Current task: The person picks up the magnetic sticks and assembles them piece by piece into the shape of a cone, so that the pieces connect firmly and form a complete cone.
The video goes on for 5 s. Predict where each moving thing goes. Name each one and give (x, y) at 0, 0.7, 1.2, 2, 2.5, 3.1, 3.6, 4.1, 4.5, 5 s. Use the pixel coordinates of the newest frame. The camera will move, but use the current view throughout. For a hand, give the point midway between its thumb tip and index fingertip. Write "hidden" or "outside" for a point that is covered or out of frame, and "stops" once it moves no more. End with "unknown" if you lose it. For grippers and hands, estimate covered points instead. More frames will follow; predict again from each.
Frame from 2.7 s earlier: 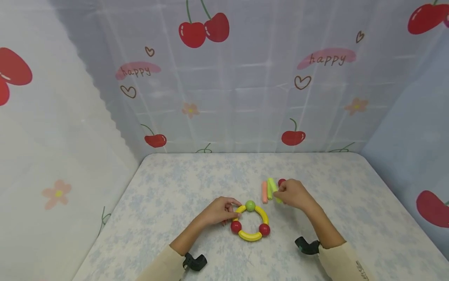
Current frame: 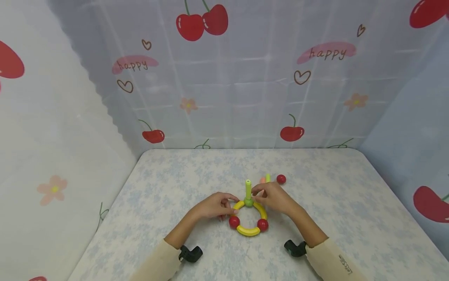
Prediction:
light green magnetic stick: (248, 190) (249, 190) (253, 190) (263, 196) (268, 202) (269, 213) stops
right hand: (254, 198) (253, 200) (257, 202) (266, 210) (269, 215) (272, 222) (277, 197) (271, 185) (271, 185) (272, 190)

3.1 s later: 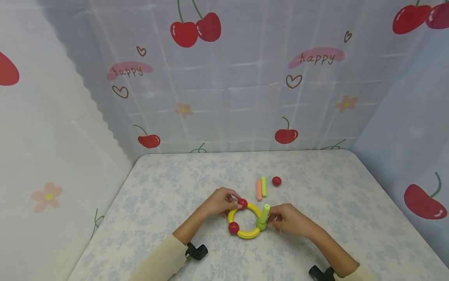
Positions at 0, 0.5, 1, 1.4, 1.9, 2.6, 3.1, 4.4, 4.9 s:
light green magnetic stick: (264, 187) (264, 187) (263, 186) (264, 186) (264, 187) (261, 184) (256, 183) (245, 193) (245, 193)
left hand: (243, 204) (238, 211) stops
right hand: (268, 223) (272, 198) (267, 187) (266, 187) (268, 191) (264, 187) (259, 187) (247, 197) (250, 199)

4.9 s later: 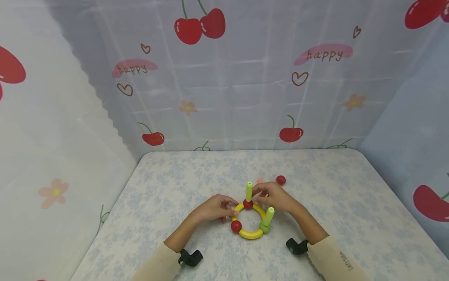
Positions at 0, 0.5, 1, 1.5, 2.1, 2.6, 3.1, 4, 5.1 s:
light green magnetic stick: (269, 216) (269, 217) (268, 220) (268, 224) (260, 230) (249, 227) (242, 225) stops
light green magnetic stick: (249, 192) (250, 192) (251, 193) (259, 194) (269, 200) (273, 208) (274, 217) stops
pink magnetic stick: (260, 181) (260, 181) (260, 181) (260, 181) (260, 181) (260, 181) (260, 181) (260, 181) (260, 190)
left hand: (241, 211) (240, 220) (240, 220) (240, 219) (239, 215) (245, 208) (250, 207) (242, 212) (243, 213)
right hand: (254, 198) (255, 202) (253, 204) (261, 207) (270, 212) (275, 218) (279, 229) (269, 191) (266, 195)

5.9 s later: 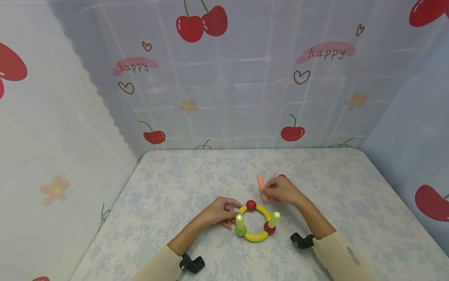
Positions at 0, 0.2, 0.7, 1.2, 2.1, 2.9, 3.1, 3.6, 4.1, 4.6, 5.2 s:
pink magnetic stick: (262, 187) (260, 186) (257, 186) (254, 191) stops
red magnetic ball: (282, 176) (282, 176) (282, 176) (282, 176) (282, 176) (282, 176) (282, 179) (282, 184) (280, 185) (276, 179) (269, 175)
right hand: (265, 193) (264, 193) (259, 195) (255, 199) (255, 200) (281, 176) (282, 178) (282, 183) (280, 185) (276, 180) (271, 175)

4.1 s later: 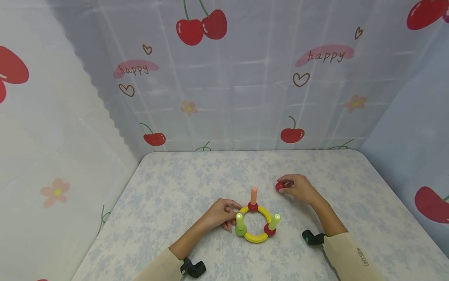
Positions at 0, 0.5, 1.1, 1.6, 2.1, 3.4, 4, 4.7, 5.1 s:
red magnetic ball: (280, 187) (276, 181) (269, 176) (259, 181) (257, 184) (256, 185) (254, 193) (250, 199) (251, 200)
left hand: (244, 212) (244, 212) (244, 212) (244, 212) (244, 212) (245, 218) (247, 213) (250, 212) (243, 202)
right hand: (280, 186) (276, 181) (270, 176) (262, 181) (259, 184) (258, 185) (257, 193) (254, 199) (262, 189)

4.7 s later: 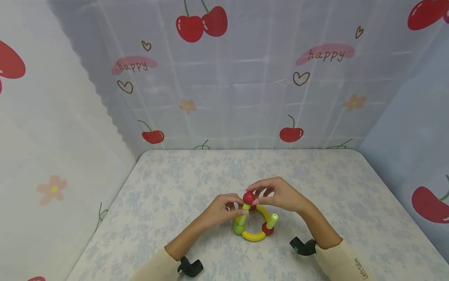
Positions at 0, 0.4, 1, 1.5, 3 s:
light green magnetic stick: (272, 222) (272, 222) (272, 222) (268, 218) (261, 217)
left hand: (249, 211) (242, 201) (248, 201) (250, 204) (253, 207)
right hand: (252, 198) (261, 188) (276, 221) (270, 219) (261, 216)

